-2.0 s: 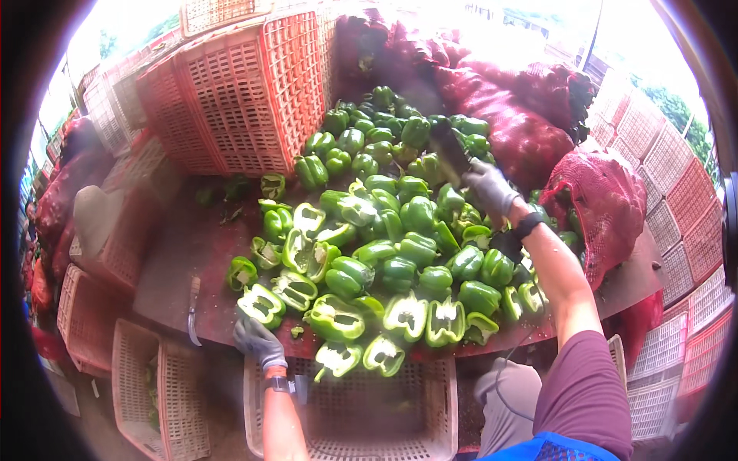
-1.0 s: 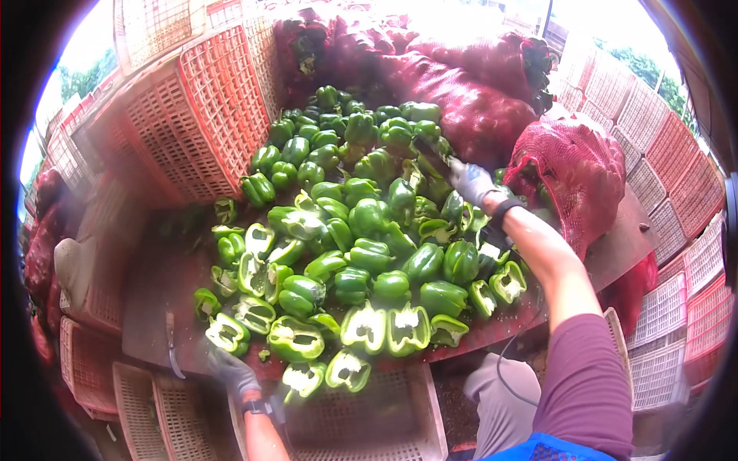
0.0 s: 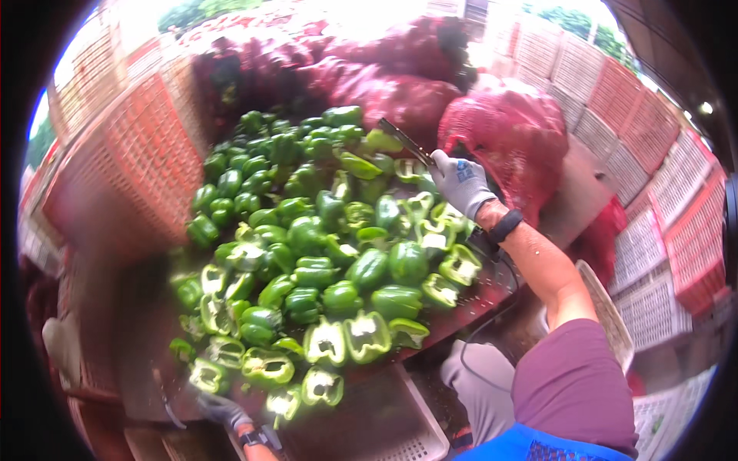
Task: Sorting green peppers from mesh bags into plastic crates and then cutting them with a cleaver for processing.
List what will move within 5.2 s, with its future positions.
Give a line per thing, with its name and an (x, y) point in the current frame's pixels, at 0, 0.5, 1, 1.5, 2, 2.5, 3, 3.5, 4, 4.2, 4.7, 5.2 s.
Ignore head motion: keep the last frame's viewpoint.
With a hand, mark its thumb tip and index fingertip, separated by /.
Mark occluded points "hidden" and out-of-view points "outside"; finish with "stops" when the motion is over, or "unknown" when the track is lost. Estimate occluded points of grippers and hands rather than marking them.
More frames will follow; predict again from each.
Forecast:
cleaver with wooden handle: (406, 143) (557, 240) (547, 242) (536, 244) stops
green pepper half: (208, 376) (208, 376) (221, 371) (300, 425) (317, 448) (340, 440) (297, 433) stops
green pepper piece: hidden hidden (379, 412) (379, 412) (379, 412) (379, 412) (379, 412) (359, 424) (334, 460) (349, 458) (334, 441) hidden
left hand: (202, 394)/(198, 395) (283, 310)/(277, 306) (241, 378)/(248, 370) (307, 456)/(300, 450) outside (330, 454)/(324, 452) outside/(260, 460) outside/(282, 454) outside/(329, 443) outside/(342, 440) (341, 442)/(321, 424) (316, 431)/(323, 421)
right hand: (433, 169)/(437, 166) (566, 266)/(572, 265) (500, 263)/(505, 239) (336, 455)/(298, 443) outside/(322, 450) (342, 400)/(345, 402) (380, 404)/(381, 403) (358, 422)/(355, 419) (341, 459)/(336, 445) (355, 456)/(350, 445) (436, 392)/(433, 368) (494, 337)/(492, 309)

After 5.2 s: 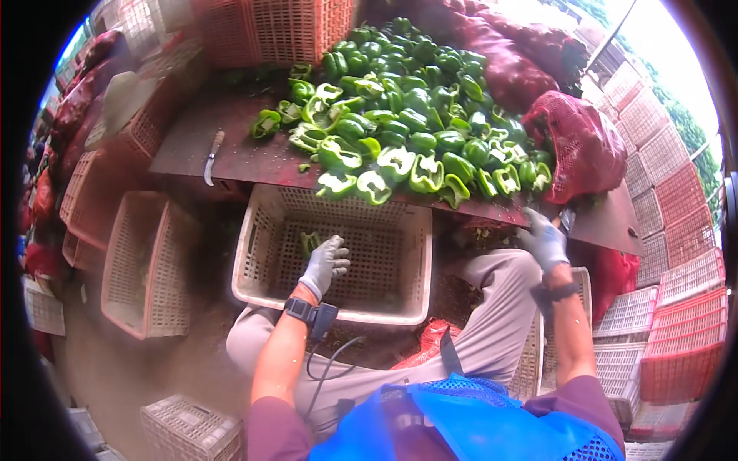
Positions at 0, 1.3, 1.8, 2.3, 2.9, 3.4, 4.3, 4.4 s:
green pepper half: (374, 187) (356, 243) hidden hidden hidden (391, 238) stops
green pepper half with stem: (337, 183) (337, 183) (330, 185) (335, 211) (341, 229) (287, 275) stops
left hand: (333, 239)/(339, 243) (357, 249)/(356, 230) (342, 236)/(333, 232) (317, 217)/(343, 219) (333, 224)/(334, 216) (347, 235)/(350, 237) stops
right hand: (515, 232)/(523, 211) (370, 239)/(366, 221) (338, 195)/(334, 188) (351, 222)/(346, 215) (391, 189)/(393, 195) (552, 263)/(562, 259) (431, 184)/(432, 169) (433, 176)/(434, 163)

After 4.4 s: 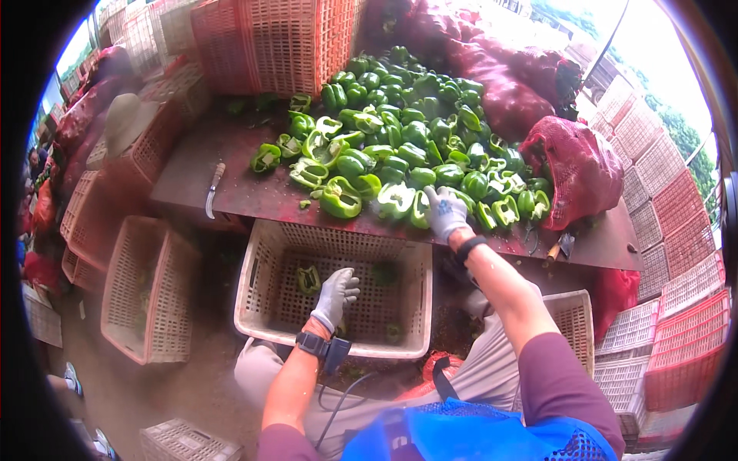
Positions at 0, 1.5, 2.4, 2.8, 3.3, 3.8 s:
green pepper half: (422, 209) (372, 291) (380, 274) (380, 274) hidden hidden
green pepper half: (394, 202) (394, 202) (393, 199) (395, 205) (351, 265) (368, 282)
left hand: (344, 273)/(349, 272) (365, 299)/(366, 275) (369, 294)/(362, 280) (365, 287)/(358, 273) (362, 283)/(345, 252) (362, 292)/(369, 266)
right hand: (426, 212)/(427, 199) (377, 278)/(375, 281) (404, 196)/(404, 181) (401, 211)/(408, 197) (355, 271)/(363, 256) (378, 275)/(372, 271)

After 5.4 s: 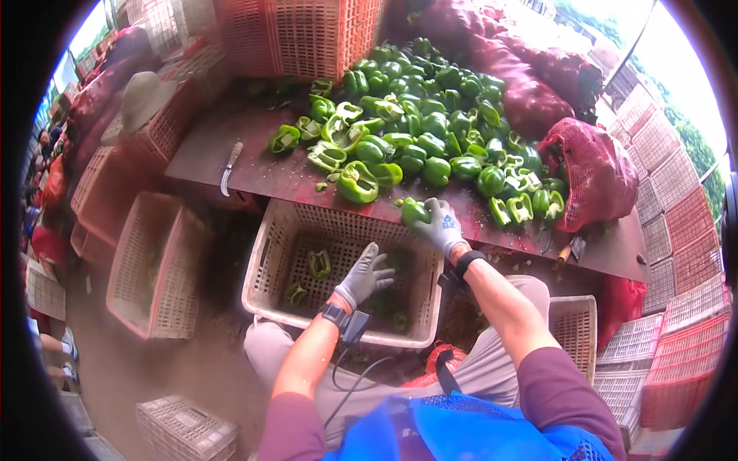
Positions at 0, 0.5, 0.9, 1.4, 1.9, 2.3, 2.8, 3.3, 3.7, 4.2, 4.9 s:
split green pepper: (414, 212) (374, 258) (370, 262) (369, 250) (377, 271) (347, 261) (356, 255) (342, 269) (368, 276) hidden hidden
large green pepper half: (357, 182) (357, 182) (357, 182) (357, 182) (357, 182) (357, 182) (357, 182) (357, 182) (357, 182) (357, 182) (344, 248)
left hand: (368, 248)/(372, 246) (357, 251)/(369, 241) (371, 263)/(375, 253) (358, 256)/(355, 248) (364, 268)/(367, 256) (336, 242)/(337, 237) (357, 256)/(356, 242) (334, 243)/(328, 237) (352, 247)/(357, 246) (360, 248)/(366, 246) (360, 242)/(341, 223)
right hand: (416, 223)/(427, 209) (383, 250)/(378, 241) (376, 262)/(380, 254) (376, 265)/(383, 232) (390, 251)/(378, 237) (383, 256)/(381, 262) (357, 274)/(354, 272) (464, 257)/(460, 239) (538, 264)/(542, 244) (361, 177)/(342, 167) (356, 252)/(349, 231)

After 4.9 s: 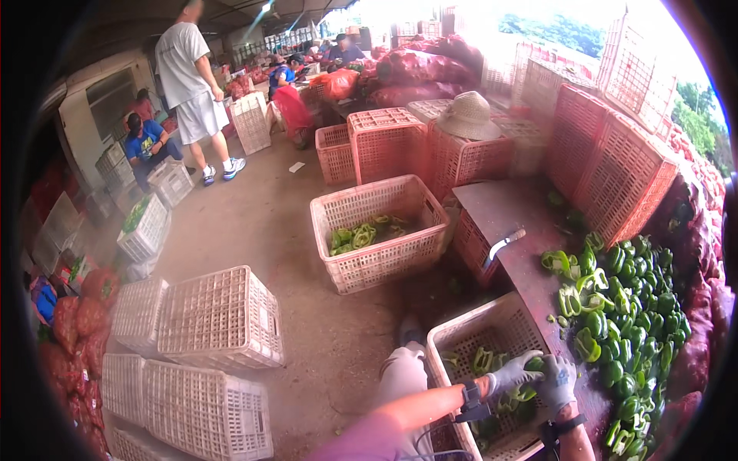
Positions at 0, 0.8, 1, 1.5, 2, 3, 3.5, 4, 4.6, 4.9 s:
large green pepper half: (530, 371) (517, 407) (515, 408) (533, 390) (524, 399) (542, 385) (537, 371) hidden hidden hidden
small green pepper half: (613, 434) (613, 434) (613, 434) (613, 434) (613, 434) (613, 434) (613, 434) (613, 434) (613, 429) (600, 401)
left hand: (541, 377)/(540, 353) (532, 395)/(526, 395) (525, 397)/(523, 396) (535, 384)/(532, 380) (526, 391)/(530, 386) (540, 391)/(536, 389) (531, 371)/(534, 373) (528, 382)/(527, 383) (523, 389)/(521, 392) (526, 379)/(523, 384)
right hand: (532, 381)/(544, 365) (524, 400)/(531, 395) (521, 404)/(528, 396) (530, 388)/(535, 383) (531, 394)/(540, 389) (537, 401)/(543, 389) (531, 407)/(542, 395) outside (604, 445)/(611, 432) (582, 415)/(591, 411)

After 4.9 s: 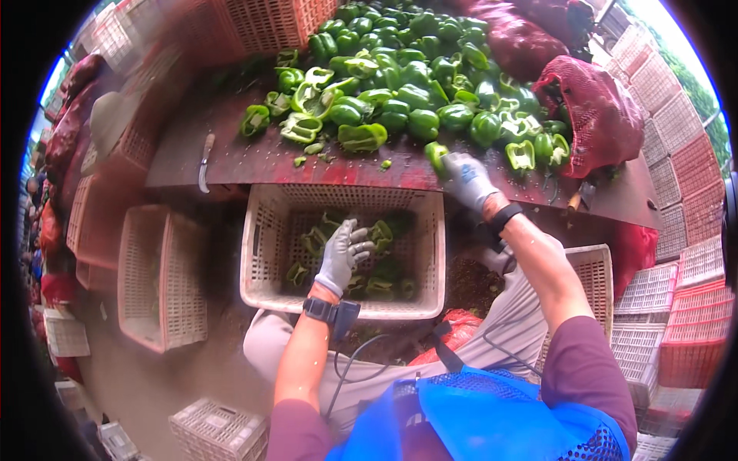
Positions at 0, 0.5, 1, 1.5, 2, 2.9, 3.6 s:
small green pepper half: (437, 158) (354, 246) (358, 240) hidden hidden hidden hidden
small green pepper half: (520, 156) (520, 156) (520, 156) (520, 156) (520, 154) (344, 232) hidden
left hand: (344, 226)/(353, 226) (343, 227)/(357, 226) (332, 224)/(348, 224) (346, 225)/(349, 226) (350, 233)/(359, 236) (333, 226)/(347, 221) (372, 229)/(361, 219)
right hand: (438, 184)/(442, 172) (360, 265)/(360, 258) (363, 237)/(367, 234) (571, 219)/(571, 202) (517, 167)/(510, 152) (355, 244)/(342, 232) (572, 219)/(575, 211)

